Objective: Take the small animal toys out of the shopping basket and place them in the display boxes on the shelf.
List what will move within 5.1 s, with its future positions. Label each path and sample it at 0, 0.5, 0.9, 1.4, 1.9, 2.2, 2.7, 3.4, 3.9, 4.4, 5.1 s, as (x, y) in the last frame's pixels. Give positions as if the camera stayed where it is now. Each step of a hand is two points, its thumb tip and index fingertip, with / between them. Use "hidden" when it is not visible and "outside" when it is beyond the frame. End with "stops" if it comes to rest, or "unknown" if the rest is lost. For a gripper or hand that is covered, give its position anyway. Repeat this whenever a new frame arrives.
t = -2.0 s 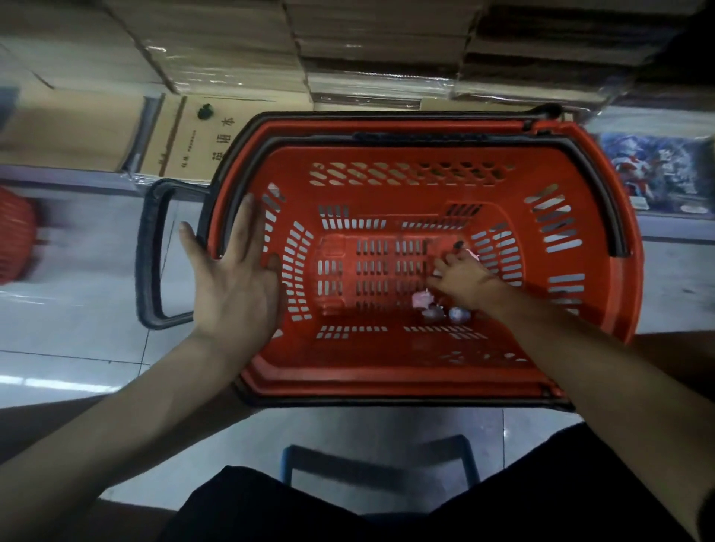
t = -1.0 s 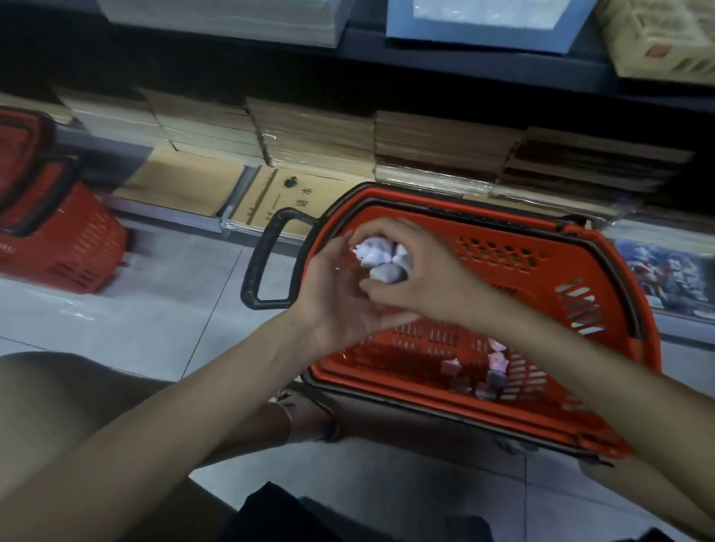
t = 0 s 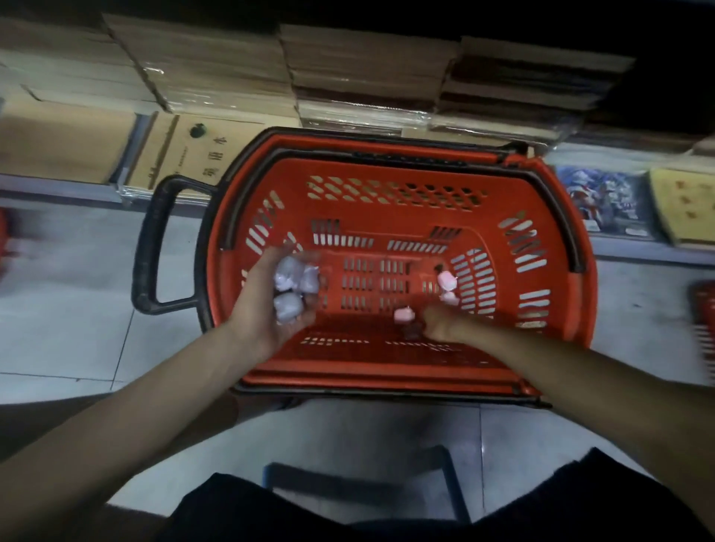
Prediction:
white toy cow: (413, 331) (408, 336) (410, 281) (411, 124) outside outside outside outside outside outside outside
white toy cow: (308, 278) (318, 316) (315, 268) (326, 153) outside outside hidden hidden hidden hidden outside
white toy cow: (288, 273) (298, 311) (297, 263) (289, 137) outside outside outside outside outside outside outside
white toy cow: (288, 306) (300, 340) (301, 294) (294, 193) outside outside outside hidden hidden hidden hidden
left hand: (295, 250)/(316, 263) (306, 296)/(303, 318) (298, 244)/(318, 258) (302, 99)/(346, 132) outside outside outside outside outside outside outside
right hand: (410, 333)/(420, 326) (400, 337)/(414, 335) (405, 291)/(419, 273) (391, 156)/(422, 104) outside outside outside outside outside outside outside

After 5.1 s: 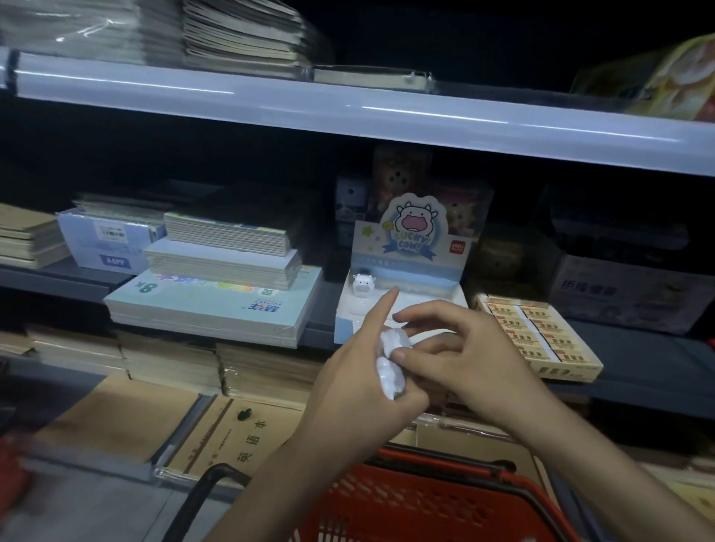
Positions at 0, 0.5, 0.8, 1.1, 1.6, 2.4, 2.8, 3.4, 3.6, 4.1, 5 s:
white toy cow: (395, 341) (429, 344) (425, 349) (420, 288) (388, 286) stops
white toy cow: (389, 377) (381, 353) (384, 359) (388, 368) (390, 369) (398, 358) (421, 387) (455, 337) (443, 300) (416, 291) (414, 293)
left hand: (416, 384)/(403, 281) (420, 342)/(423, 335) (420, 350)/(425, 333) (403, 360)/(395, 302) (393, 364)/(395, 326) (423, 359)/(397, 313) (459, 386)/(410, 375) (430, 365)/(417, 332) (410, 360)/(405, 327) (392, 364)/(396, 336) (356, 300)/(398, 312)
right hand: (394, 356)/(394, 323) (441, 361)/(437, 329) (437, 358)/(432, 338) (417, 298)/(419, 272) (394, 291)/(391, 275) (437, 357)/(423, 353) (447, 376)/(430, 376) (474, 334)/(455, 333) (442, 296)/(446, 290) (409, 297)/(419, 278) (415, 341)/(404, 338)

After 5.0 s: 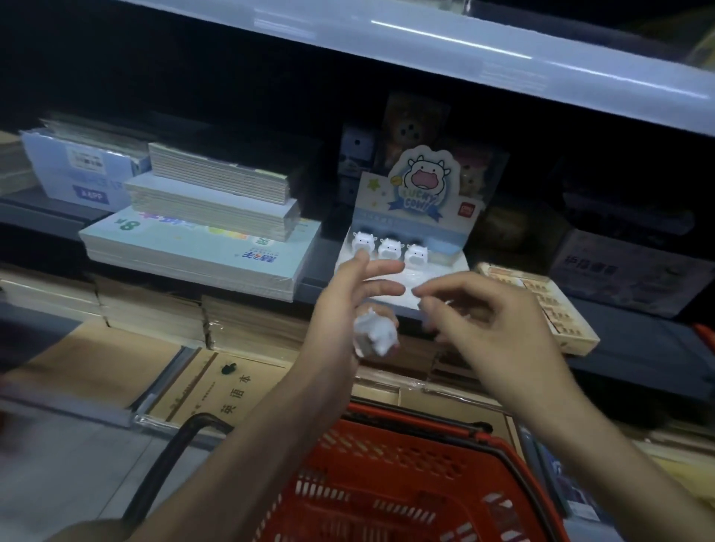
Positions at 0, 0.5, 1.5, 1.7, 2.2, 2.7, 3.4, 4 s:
white toy cow: (374, 333) (426, 363) (470, 332) (498, 290) (448, 259) (442, 260) (451, 263) (467, 272)
left hand: (363, 254)/(406, 271) (418, 285)/(440, 294) (449, 339)/(458, 308) (436, 331)/(446, 297) (414, 361)/(416, 322) (411, 369)/(413, 328) (416, 357)/(422, 312) (421, 424)/(424, 364)
right hand: (425, 300)/(415, 296) (410, 382)/(421, 341) (470, 350)/(474, 317) (494, 297)/(505, 279) (448, 262)/(448, 247) (438, 266)/(445, 248) (462, 278)/(457, 249) (483, 471)/(488, 399)

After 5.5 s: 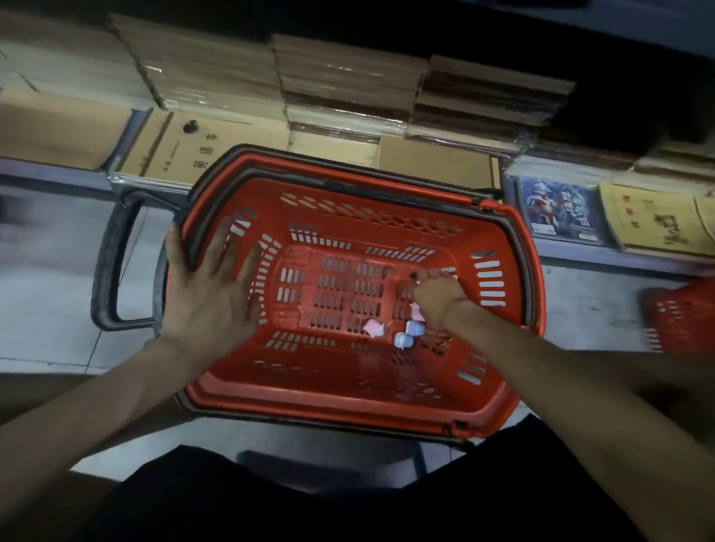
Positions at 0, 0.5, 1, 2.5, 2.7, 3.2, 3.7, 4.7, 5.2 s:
red shopping basket: (352, 300) (356, 297) (360, 290) (365, 257) (352, 194) stops
pink toy cow: (373, 327) (373, 327) (373, 327) (362, 195) (360, 156) outside outside outside outside
pink toy cow: (417, 312) hidden hidden (381, 215) (385, 183) (404, 51) (367, 38) outside outside
pink toy cow: hidden hidden hidden hidden hidden hidden hidden (333, 85) (314, 71)
left hand: (260, 293)/(249, 238) (258, 294)/(249, 246) (256, 286)/(247, 245) (278, 237)/(266, 204) (296, 201)/(274, 174) (368, 13)/(419, 61) outside/(400, 2) outside outside
right hand: (426, 309)/(409, 286) (418, 319)/(407, 313) (416, 302)/(397, 288) (371, 213)/(365, 189) (372, 181)/(363, 150) (368, 59)/outside outside/(363, 5) outside outside

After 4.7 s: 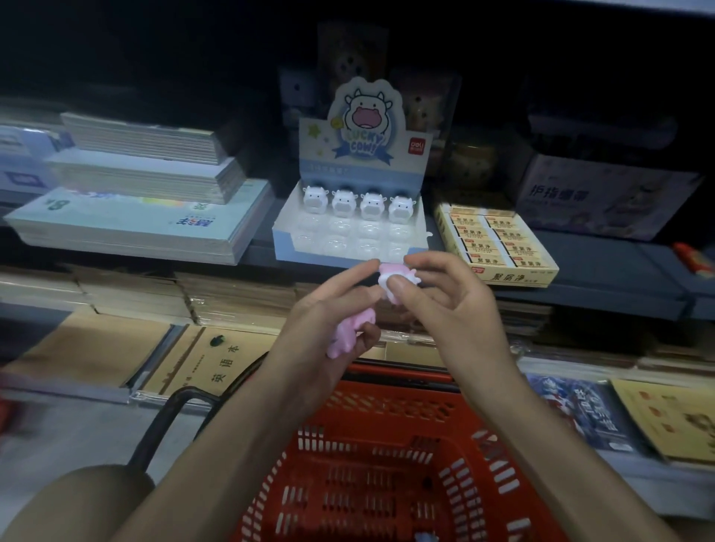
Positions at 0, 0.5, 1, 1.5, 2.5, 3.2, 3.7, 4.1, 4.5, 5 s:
pink toy cow: (397, 279) (362, 253) (321, 206) (306, 214) stops
pink toy cow: (360, 321) (320, 307) hidden hidden (363, 303) (335, 302) (355, 230) (338, 216) stops
pink toy cow: (341, 340) (310, 332) hidden hidden (343, 353) (315, 352) hidden hidden hidden hidden
left hand: (384, 294)/(386, 266) (337, 293)/(341, 253) (304, 301)/(316, 230) (297, 293)/(319, 239) (349, 265)/(385, 331) (328, 296)/(344, 313) (326, 268)/(337, 259) (321, 266)/(321, 228) (321, 265)/(323, 232) (319, 237)/(334, 226)
right hand: (394, 283)/(404, 263) (357, 260)/(375, 228) (316, 207)/(320, 190) (311, 220)/(308, 201) (356, 322)/(359, 274) (350, 331)/(342, 289) (358, 243)/(358, 216) (347, 221)/(347, 209) (347, 223)/(340, 207) (369, 225)/(351, 193)

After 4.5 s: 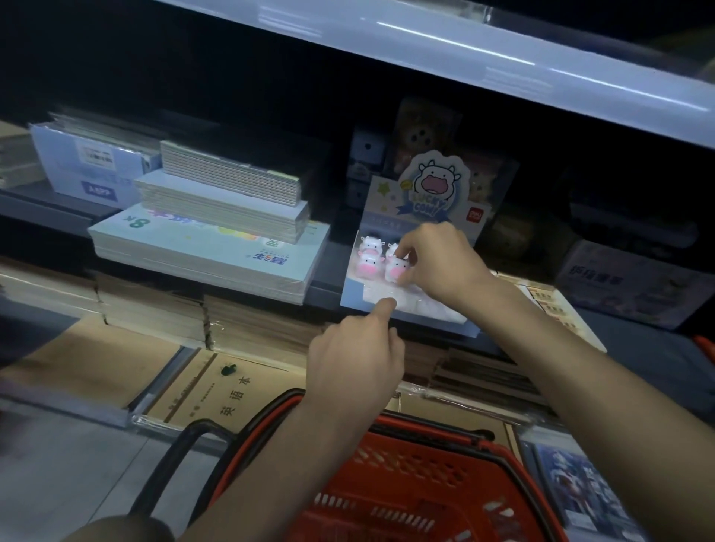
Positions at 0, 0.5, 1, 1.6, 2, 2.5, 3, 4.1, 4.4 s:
pink toy cow: hidden hidden (426, 368) (467, 368) (455, 359) (458, 352) (477, 323) (425, 275) (425, 279)
left hand: (393, 318)/(393, 285) (405, 294)/(415, 284) (393, 301)/(428, 315) (449, 352)/(469, 366) (451, 357)/(450, 350) (444, 357)/(453, 338) (418, 343)/(430, 311) (408, 349)/(412, 296) (407, 348)/(412, 294)
right hand: (405, 277)/(399, 260) (438, 286)/(426, 253) (438, 395)/(444, 360) (454, 383)/(471, 356) (450, 383)/(464, 354) (455, 370)/(465, 339) (471, 337)/(480, 304) (427, 288)/(426, 264) (436, 285)/(432, 274)

